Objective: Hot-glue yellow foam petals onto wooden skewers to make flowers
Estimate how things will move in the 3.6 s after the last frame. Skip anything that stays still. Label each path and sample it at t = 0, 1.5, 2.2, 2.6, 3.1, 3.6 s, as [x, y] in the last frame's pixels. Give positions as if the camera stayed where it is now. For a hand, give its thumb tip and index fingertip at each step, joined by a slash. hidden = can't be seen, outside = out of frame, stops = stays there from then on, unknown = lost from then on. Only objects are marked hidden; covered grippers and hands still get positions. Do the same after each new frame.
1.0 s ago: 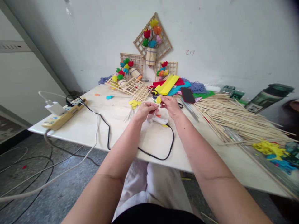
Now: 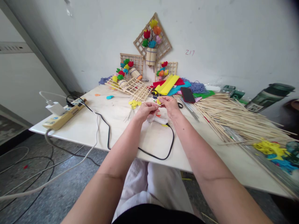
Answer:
right hand: [158, 99]/[159, 100] [159, 98]/[160, 99] [159, 98]/[161, 100] [159, 99]/[160, 103] [159, 100]/[164, 104] [161, 96]/[161, 101]

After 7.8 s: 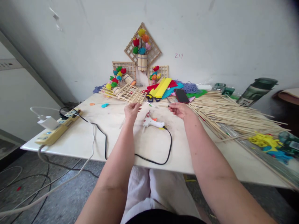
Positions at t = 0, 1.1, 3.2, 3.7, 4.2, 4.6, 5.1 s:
thin wooden skewer: [139, 108] [155, 116] [150, 120] [151, 121] [152, 122] [153, 120] [149, 113]
left hand: [140, 102]/[140, 104] [160, 115]/[157, 118] [151, 106]/[150, 109] [157, 111]/[156, 111] [157, 112]/[155, 112] [159, 113]/[156, 113] [151, 106]/[149, 109]
right hand: [168, 106]/[170, 106] [156, 105]/[158, 109] [167, 104]/[166, 107] [153, 106]/[153, 106] [154, 107]/[154, 107] [156, 105]/[155, 106] [157, 126]/[162, 123]

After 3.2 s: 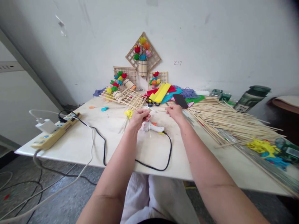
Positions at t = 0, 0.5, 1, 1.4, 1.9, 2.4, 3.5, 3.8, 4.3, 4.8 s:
thin wooden skewer: [149, 124] [151, 126] [151, 127] [153, 125] [149, 118] [146, 117] [138, 111] stops
left hand: [152, 111]/[150, 114] [157, 116]/[155, 116] [157, 117]/[155, 117] [159, 118]/[156, 118] [151, 111]/[149, 113] [148, 108]/[146, 111] [139, 105]/[138, 107] stops
right hand: [167, 109]/[165, 112] [153, 111]/[153, 111] [154, 112]/[154, 112] [156, 110]/[155, 110] [157, 131]/[162, 128] [158, 125]/[160, 123] [148, 108]/[149, 107] [148, 109]/[149, 106] unknown

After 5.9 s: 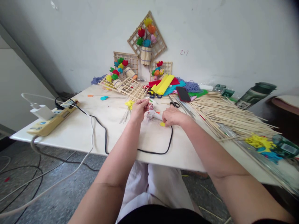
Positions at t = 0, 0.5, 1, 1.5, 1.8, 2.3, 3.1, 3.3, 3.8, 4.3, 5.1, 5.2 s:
thin wooden skewer: [148, 105] [148, 105] [153, 108] [159, 114] [158, 114] [159, 114] [159, 112] [160, 112] [160, 113] [160, 112] [145, 105] [145, 106]
yellow foam petal: hidden hidden [161, 105] [162, 98] [162, 99] [161, 98] [161, 99] [160, 99] [160, 99] [160, 99] [144, 92] [143, 92]
left hand: [151, 99]/[148, 102] [151, 99]/[148, 102] [156, 102]/[154, 105] [164, 107]/[161, 109] [164, 108]/[162, 108] [164, 108]/[161, 106] [163, 106]/[161, 106] [163, 106]/[161, 105] [163, 107]/[161, 106] [164, 105]/[162, 106] [148, 97]/[146, 98] [147, 97]/[145, 98]
right hand: [167, 125]/[166, 124] [166, 121]/[166, 123] [162, 105]/[163, 105] [163, 99]/[164, 98] [163, 99]/[164, 99] [161, 100]/[163, 100] [160, 99]/[162, 101] [161, 97]/[163, 101] [161, 97]/[162, 101] [158, 97]/[162, 101] [157, 118]/[158, 115] [159, 120]/[157, 114]

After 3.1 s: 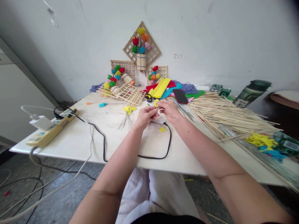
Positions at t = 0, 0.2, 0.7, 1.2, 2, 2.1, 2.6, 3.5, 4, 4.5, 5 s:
thin wooden skewer: [156, 116] [156, 116] [157, 116] [156, 116] [142, 110] [142, 110] [144, 114] [148, 116] stops
white hot glue gun: [156, 121] [156, 121] [156, 121] [156, 121] [152, 119] [152, 119] [162, 103] [167, 104] stops
yellow foam petal: [156, 103] [156, 103] [156, 103] [156, 103] [140, 97] [139, 97] [141, 100] [146, 103] [148, 104] stops
left hand: [159, 110]/[158, 110] [159, 110]/[157, 109] [160, 110]/[158, 110] [160, 109]/[159, 110] [144, 102]/[142, 103] [143, 102]/[142, 103] [145, 104]/[143, 104] [150, 107]/[148, 108] [151, 108]/[149, 108] stops
right hand: [156, 103]/[158, 105] [156, 102]/[159, 105] [156, 102]/[158, 105] [154, 101]/[158, 105] [155, 122]/[156, 118] [157, 124]/[155, 118] [159, 109]/[160, 106] [168, 105]/[162, 112] [165, 107]/[162, 115] stops

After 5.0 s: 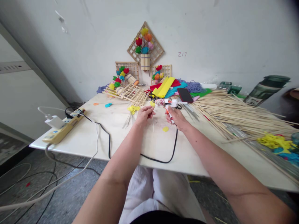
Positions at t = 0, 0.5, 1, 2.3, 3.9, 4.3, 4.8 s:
thin wooden skewer: [153, 118] [152, 117] [152, 117] [146, 114] [150, 112] [152, 113] [154, 116]
white hot glue gun: [168, 105] [168, 104] [166, 105] [160, 112] [156, 122] stops
yellow foam petal: [153, 104] [151, 103] [152, 103] [141, 99] [148, 98] [151, 98] [153, 99]
left hand: [155, 108]/[154, 109] [154, 107]/[153, 108] [155, 108]/[153, 108] [145, 103]/[143, 103] [151, 102]/[150, 103] [153, 103]/[152, 103] [156, 104]/[155, 104]
right hand: [168, 105]/[167, 114] [169, 105]/[166, 113] [167, 107]/[164, 114] [160, 116]/[161, 115] unknown

